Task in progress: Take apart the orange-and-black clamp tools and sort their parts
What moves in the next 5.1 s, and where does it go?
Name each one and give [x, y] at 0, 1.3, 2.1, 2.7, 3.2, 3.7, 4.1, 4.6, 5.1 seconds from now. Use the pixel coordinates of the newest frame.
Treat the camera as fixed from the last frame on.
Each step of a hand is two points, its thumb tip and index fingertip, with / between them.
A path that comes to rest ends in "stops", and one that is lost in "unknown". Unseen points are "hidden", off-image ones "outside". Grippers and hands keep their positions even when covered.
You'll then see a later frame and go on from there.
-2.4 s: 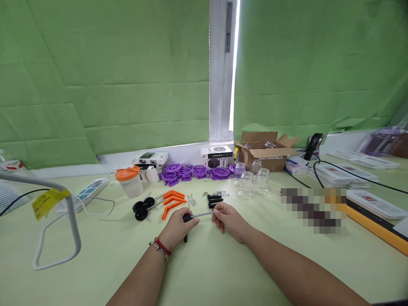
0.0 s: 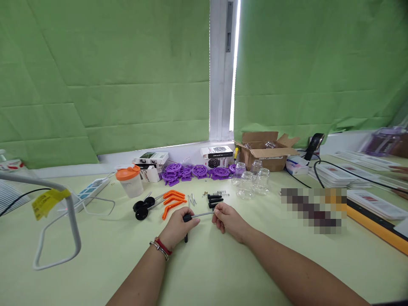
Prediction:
black clamp head with metal rod: [189, 218] [190, 220] [138, 207] [126, 219] [126, 217] [112, 234] stops
black clamp head with metal rod: [142, 213] [142, 213] [142, 213] [142, 213] [142, 213] [144, 211] [145, 210] [146, 207] [183, 216]
left hand: [201, 219]/[196, 218] [194, 223]/[195, 220] [142, 207]/[141, 210] [127, 226]/[121, 226] [125, 219]/[118, 220] [151, 211]/[144, 209] [148, 216]/[145, 211] [150, 210]/[146, 206] [181, 220]/[190, 212]
right hand: [213, 209]/[215, 215] [212, 213]/[214, 216] [211, 219]/[213, 220] stops

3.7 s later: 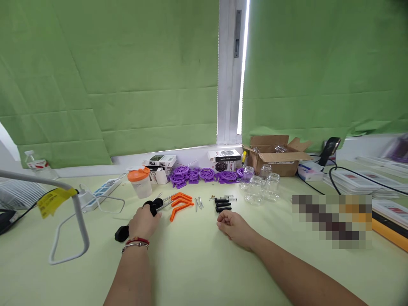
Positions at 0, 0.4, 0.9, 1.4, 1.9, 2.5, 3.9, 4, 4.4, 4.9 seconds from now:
black clamp head with metal rod: [154, 211] [154, 211] [155, 207] [190, 218] [191, 222] [191, 224] [192, 222] stops
left hand: [160, 211]/[152, 209] [156, 216]/[154, 211] [159, 210]/[155, 206] [189, 222]/[197, 215] [185, 230]/[200, 222] [190, 236]/[201, 218] [197, 229]/[201, 218] stops
right hand: [218, 224]/[220, 224] [217, 224]/[220, 224] [218, 224]/[220, 224] [218, 223]/[220, 224] [219, 224]/[219, 224] [223, 218]/[224, 220] [216, 194]/[214, 195] stops

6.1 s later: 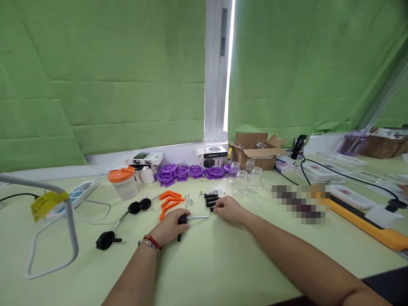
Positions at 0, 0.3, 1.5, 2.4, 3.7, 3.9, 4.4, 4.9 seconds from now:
left hand: [189, 225]/[192, 215] [189, 226]/[192, 216] [190, 215]/[188, 216] [191, 221]/[187, 217] stops

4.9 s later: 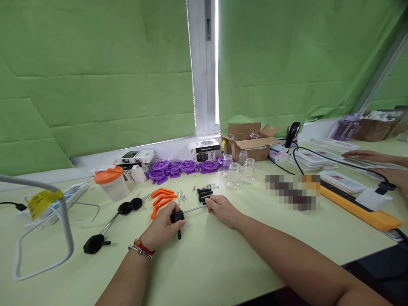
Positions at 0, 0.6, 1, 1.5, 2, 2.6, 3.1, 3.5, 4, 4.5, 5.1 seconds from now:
right hand: [206, 199]/[210, 210] [205, 200]/[209, 210] [205, 199]/[210, 212] [205, 202]/[207, 209] [206, 204]/[207, 205] [206, 200]/[210, 209] [205, 201]/[208, 205] [206, 206]/[206, 204] [205, 201]/[208, 210] [205, 199]/[207, 202] [205, 200]/[209, 206]

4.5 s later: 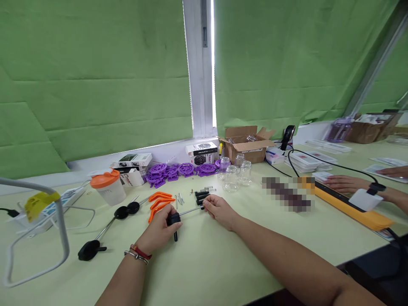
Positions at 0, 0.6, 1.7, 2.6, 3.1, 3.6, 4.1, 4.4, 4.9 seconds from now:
right hand: [203, 202]/[204, 205] [202, 203]/[206, 209] [203, 205]/[206, 209] [201, 209]/[204, 207] [203, 206]/[205, 213] stops

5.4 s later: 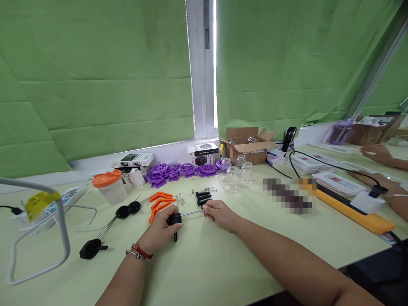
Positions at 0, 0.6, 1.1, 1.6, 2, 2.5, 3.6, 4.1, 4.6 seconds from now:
black clamp head with metal rod: [177, 218] [170, 215] [120, 211] [107, 221] [108, 224] [110, 222] [102, 236] stops
black clamp head with metal rod: [135, 207] [135, 207] [135, 207] [135, 207] [135, 207] [135, 207] [139, 210] [138, 209] [169, 204]
left hand: [180, 223]/[178, 220] [175, 219]/[177, 208] [129, 209]/[124, 208] [116, 219]/[109, 223] [114, 229]/[108, 233] [113, 225]/[109, 227] [147, 207]/[136, 206] [149, 208]/[140, 206] [174, 216]/[173, 197]
right hand: [203, 207]/[206, 215] [203, 204]/[204, 215] [204, 202]/[205, 214] [204, 203]/[205, 215] [204, 203]/[205, 216] [204, 203]/[205, 216] [204, 203]/[205, 216] [203, 203]/[205, 216] [203, 200]/[205, 204]

